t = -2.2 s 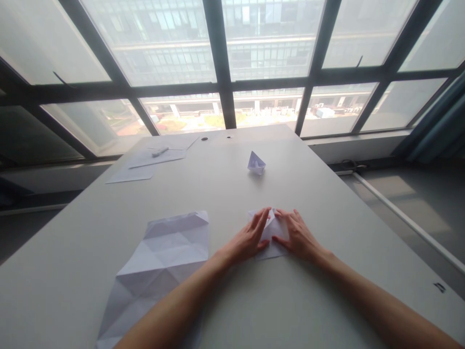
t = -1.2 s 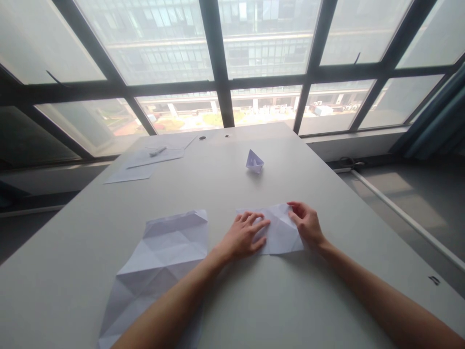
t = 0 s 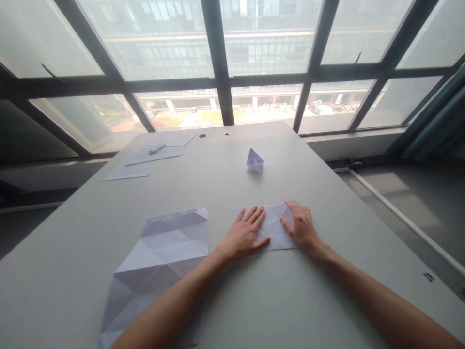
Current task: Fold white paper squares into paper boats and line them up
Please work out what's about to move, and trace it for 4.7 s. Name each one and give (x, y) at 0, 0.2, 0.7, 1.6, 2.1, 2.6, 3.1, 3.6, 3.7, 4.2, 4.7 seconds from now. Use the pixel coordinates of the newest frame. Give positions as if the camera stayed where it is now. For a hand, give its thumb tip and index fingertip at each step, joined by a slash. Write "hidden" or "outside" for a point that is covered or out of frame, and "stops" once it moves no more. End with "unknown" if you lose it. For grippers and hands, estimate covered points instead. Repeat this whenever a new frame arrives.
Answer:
left hand: (270, 240)/(267, 213) (270, 240)/(267, 213) (266, 229)/(266, 210) (268, 234)/(267, 212) (266, 230)/(262, 209) (266, 230)/(262, 209) (267, 230)/(262, 209) (268, 234)/(266, 212) stops
right hand: (284, 217)/(283, 201) (286, 216)/(284, 200) (278, 225)/(270, 227) (278, 224)/(271, 222) (289, 214)/(280, 202) (270, 236)/(263, 218) (270, 237)/(262, 221) (271, 236)/(260, 221) (272, 236)/(260, 221) (269, 240)/(260, 221) (269, 241)/(261, 221)

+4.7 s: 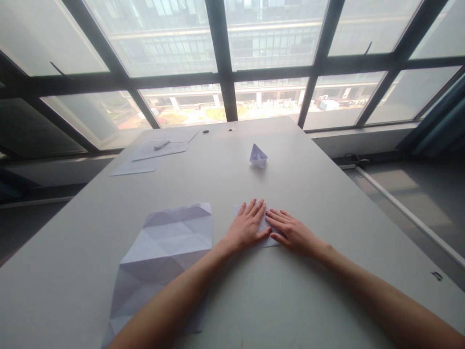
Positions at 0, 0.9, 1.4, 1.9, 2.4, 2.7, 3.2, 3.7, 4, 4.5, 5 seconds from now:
left hand: (271, 229)/(267, 205) (258, 213)/(256, 201) (257, 210)/(256, 193) (266, 220)/(271, 219) (266, 226)/(273, 212) (274, 240)/(274, 209) unknown
right hand: (271, 236)/(263, 217) (272, 233)/(265, 217) (274, 229)/(268, 212) (273, 232)/(267, 215) (277, 227)/(269, 214) (279, 225)/(270, 210) (279, 220)/(275, 206) (282, 213)/(282, 196) (277, 222)/(276, 202) (277, 222)/(276, 202) (277, 226)/(272, 206)

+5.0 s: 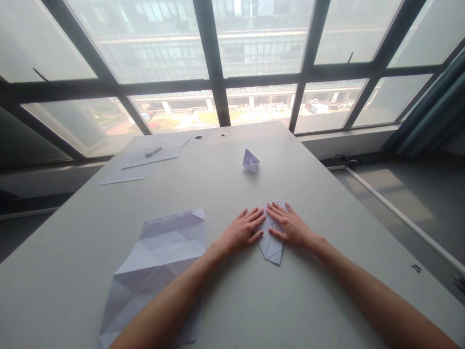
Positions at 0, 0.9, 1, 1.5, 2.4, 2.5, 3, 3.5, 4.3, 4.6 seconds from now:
white paper sheet folded into a hat shape: (267, 230) (271, 230) (271, 229) (269, 220) (269, 218) (269, 219) (267, 219) (268, 220) (269, 230) (269, 227)
left hand: (263, 234)/(269, 215) (265, 242)/(272, 220) (265, 241)/(272, 220) (265, 233)/(266, 213) (265, 233)/(266, 212) (265, 231)/(265, 209) (264, 230)/(264, 211) (264, 234)/(266, 211) (266, 242)/(271, 221) (259, 231)/(270, 225)
right hand: (270, 230)/(265, 209) (271, 226)/(268, 208) (271, 226)/(269, 206) (279, 212)/(279, 198) (282, 213)/(275, 204) (280, 215)/(273, 205) (270, 229)/(261, 222) (267, 230)/(263, 210) (278, 214)/(273, 203) (279, 212)/(276, 202)

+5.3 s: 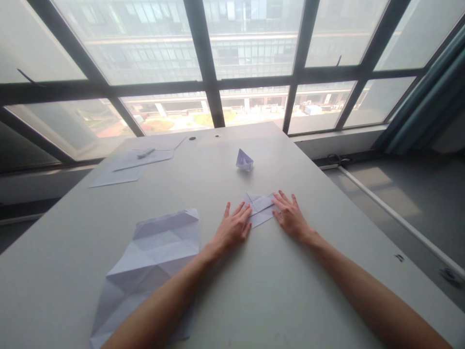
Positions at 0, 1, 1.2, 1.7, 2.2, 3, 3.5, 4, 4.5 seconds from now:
left hand: (250, 224)/(254, 210) (252, 227)/(255, 209) (251, 223)/(258, 214) (238, 221)/(254, 214) (259, 230)/(260, 211) (257, 230)/(259, 210) unknown
right hand: (275, 210)/(269, 201) (271, 217)/(266, 210) (271, 215)/(267, 214) (276, 213)/(265, 211) (267, 217)/(263, 208) (258, 224)/(264, 205) (266, 215)/(274, 198) (259, 227)/(257, 209) (259, 227)/(257, 209)

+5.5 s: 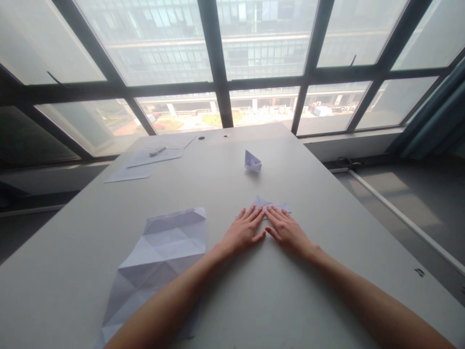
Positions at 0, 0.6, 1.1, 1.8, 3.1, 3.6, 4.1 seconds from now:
left hand: (265, 233)/(266, 212) (265, 233)/(267, 212) (265, 233)/(267, 212) (269, 242)/(276, 224) (250, 215)/(250, 204) (250, 214)/(249, 214) (252, 215)/(252, 216)
right hand: (266, 228)/(264, 211) (267, 228)/(263, 211) (271, 223)/(266, 211) (278, 219)/(281, 213) (282, 210)/(285, 211) stops

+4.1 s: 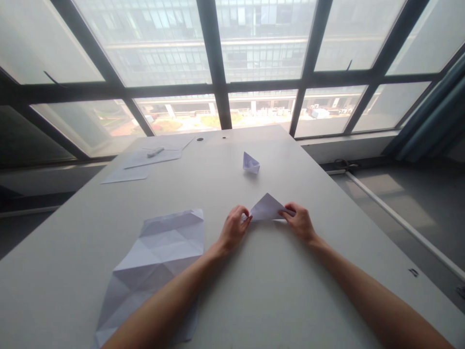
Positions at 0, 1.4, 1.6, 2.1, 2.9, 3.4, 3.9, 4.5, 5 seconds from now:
left hand: (250, 217)/(250, 218) (244, 213)/(246, 210) (245, 209)/(246, 207) (249, 210)/(253, 209) (247, 214)/(248, 213) (244, 218)/(245, 218) (265, 236)/(269, 218) stops
right hand: (280, 211)/(282, 212) (280, 210)/(282, 211) (281, 209)/(283, 210) (281, 208)/(284, 210) (279, 209)/(284, 201) (278, 212)/(279, 203) (278, 213)/(278, 204) (285, 207)/(283, 203) (280, 215)/(277, 208)

